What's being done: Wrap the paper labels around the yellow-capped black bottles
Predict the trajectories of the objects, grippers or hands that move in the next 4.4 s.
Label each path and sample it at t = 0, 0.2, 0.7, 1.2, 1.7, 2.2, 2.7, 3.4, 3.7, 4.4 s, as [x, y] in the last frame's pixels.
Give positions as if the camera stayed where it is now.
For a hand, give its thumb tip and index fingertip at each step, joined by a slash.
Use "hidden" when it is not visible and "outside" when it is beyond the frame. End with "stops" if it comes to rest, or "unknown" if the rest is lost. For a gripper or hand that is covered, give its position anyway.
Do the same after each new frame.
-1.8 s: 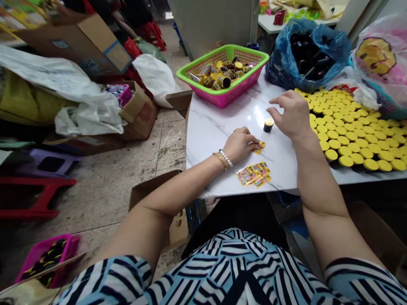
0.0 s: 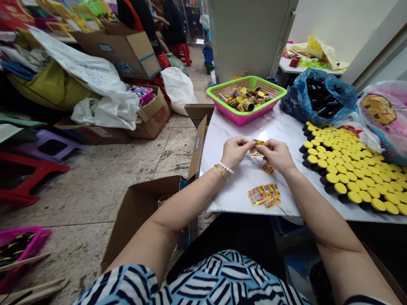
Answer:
yellow-capped black bottle: hidden hidden hidden hidden hidden hidden hidden [275, 138] [265, 138] [263, 143]
yellow printed label: [258, 142] [250, 144] [251, 149] [249, 143] [261, 142] [260, 143] [256, 139] [255, 141] stops
left hand: [255, 142]/[251, 146] [248, 138]/[245, 142] [247, 145]/[248, 148] [246, 143]/[245, 151] [258, 143]/[253, 152] [254, 136]/[254, 146] [256, 140]/[254, 141] [249, 141]/[253, 139] stops
right hand: [257, 146]/[261, 151] [257, 151]/[262, 153] [259, 146]/[261, 145] [259, 146]/[261, 147] [262, 139]/[263, 147] [263, 137]/[262, 146] [256, 143]/[256, 146] [276, 140]/[277, 135] [267, 142]/[269, 134] [262, 147]/[266, 139]

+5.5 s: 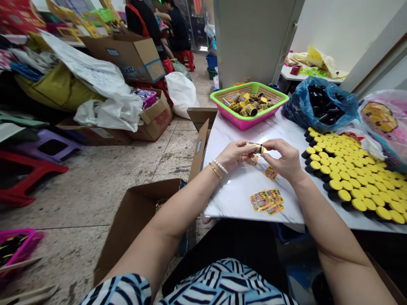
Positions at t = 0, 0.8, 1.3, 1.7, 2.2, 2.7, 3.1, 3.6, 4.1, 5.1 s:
left hand: [258, 147]/[257, 147] [254, 141]/[257, 151] [257, 140]/[255, 155] [257, 142]/[255, 154] [256, 142]/[254, 156] [248, 142]/[246, 145] [252, 136]/[252, 137] [248, 104]/[245, 92] unknown
right hand: [265, 153]/[263, 146] [260, 153]/[263, 150] [259, 153]/[261, 149] [259, 155]/[258, 148] [253, 156]/[255, 144] [280, 89]/[280, 89] [276, 132]/[275, 133] [260, 105]/[261, 98] [279, 101]/[282, 95] [315, 168]/[317, 164]

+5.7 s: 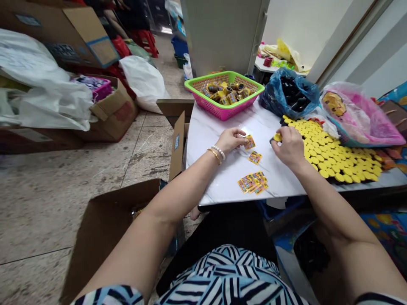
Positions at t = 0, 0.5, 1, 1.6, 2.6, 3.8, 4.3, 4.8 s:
yellow printed label: [249, 142] [249, 139] [248, 127] [241, 131] [243, 128] [242, 132] stops
yellow-capped black bottle: [277, 138] hidden hidden hidden [254, 124] [245, 131] [243, 132] [242, 133]
left hand: [251, 143]/[246, 138] [247, 136]/[247, 130] [242, 123]/[239, 128] [245, 126]/[241, 129] [242, 125]/[239, 128] [248, 131]/[247, 128] stops
right hand: [276, 141]/[277, 134] [256, 130]/[258, 136] [248, 125]/[248, 129] [250, 132]/[252, 129] [256, 124]/[258, 122] [250, 136]/[250, 126] [246, 138]/[246, 131] [242, 138]/[245, 132]

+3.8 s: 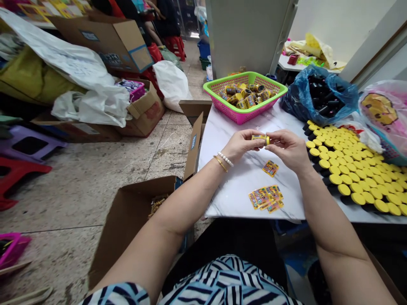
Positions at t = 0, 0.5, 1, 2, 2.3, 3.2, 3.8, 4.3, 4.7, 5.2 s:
yellow printed label: [259, 140] [258, 140] [256, 141] [255, 146] [256, 148] [258, 141] [254, 143] [256, 142] hidden hidden
yellow-capped black bottle: [262, 140] [260, 141] [258, 142] [257, 147] [257, 148] [259, 144] [256, 145] [257, 143] hidden hidden
left hand: [267, 141]/[265, 136] [265, 141]/[263, 137] [266, 142]/[263, 139] [261, 134]/[259, 144] [261, 133]/[259, 145] [259, 132]/[258, 143] [260, 133]/[256, 146] [255, 129]/[256, 142] [258, 130]/[258, 138] [271, 165]/[270, 165]
right hand: [268, 146]/[269, 135] [263, 148]/[264, 140] [258, 148]/[262, 140] [260, 148]/[261, 142] [260, 148]/[260, 143] [260, 148]/[264, 146] [260, 146]/[261, 142] [251, 145]/[255, 132] unknown

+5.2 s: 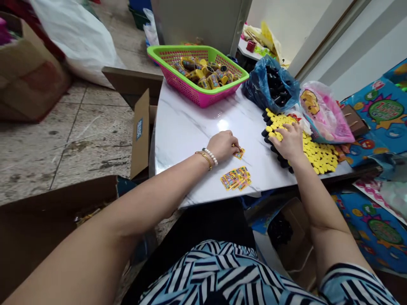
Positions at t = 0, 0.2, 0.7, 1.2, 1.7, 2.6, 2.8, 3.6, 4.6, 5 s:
yellow printed label: [239, 152] [237, 150] [231, 138] [234, 114] [236, 117] [227, 120] [228, 120] [226, 116] [230, 112] [227, 118]
yellow-capped black bottle: hidden [271, 137] [247, 131] hidden hidden [247, 133] [247, 130] [243, 110] [244, 112] [233, 118]
left hand: [239, 149]/[238, 148] [235, 144]/[233, 143] [232, 135]/[231, 133] [231, 118]/[230, 114] [225, 105]/[223, 112] [230, 119]/[228, 120] [225, 117]/[226, 119] [223, 112]/[223, 115] [225, 108]/[220, 106] [236, 122]/[232, 116]
right hand: [271, 136]/[274, 133] [269, 139]/[272, 134] [248, 132]/[248, 127] [232, 111]/[233, 122] [240, 109]/[234, 121] [240, 121]/[240, 115] [245, 129]/[243, 125] [245, 113]/[246, 108] [241, 119]/[245, 111] [235, 126]/[236, 116]

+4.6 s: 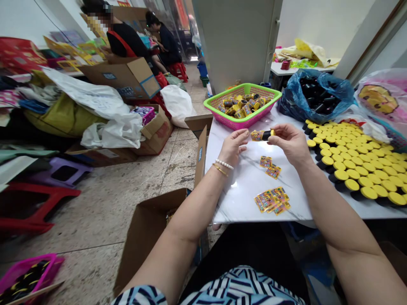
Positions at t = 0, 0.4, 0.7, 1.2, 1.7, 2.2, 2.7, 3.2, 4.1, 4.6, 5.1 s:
yellow printed label: [256, 136] [254, 141] [254, 141] [258, 144] [256, 147] [253, 145] [251, 138] [250, 143] [248, 140] [249, 141] [252, 142]
yellow-capped black bottle: [268, 134] [258, 141] [258, 141] [260, 145] [256, 149] [254, 146] [252, 140] [250, 144] [248, 141] [250, 141] [253, 141]
left hand: [252, 132]/[249, 131] [261, 144]/[260, 138] [259, 141]/[258, 136] [259, 143]/[258, 142] [258, 141]/[257, 147] [255, 136]/[255, 145] [254, 135]/[254, 143] [251, 132]/[250, 146] [247, 128]/[253, 146] [254, 136]/[252, 143] [253, 134]/[252, 140]
right hand: [267, 140]/[271, 131] [262, 147]/[262, 138] [263, 146]/[262, 140] [262, 150]/[260, 139] [258, 150]/[258, 143] [257, 147]/[259, 144] [257, 145]/[256, 139] [254, 146]/[254, 140] [255, 145]/[256, 141] [254, 148]/[254, 137] [255, 147]/[255, 135]

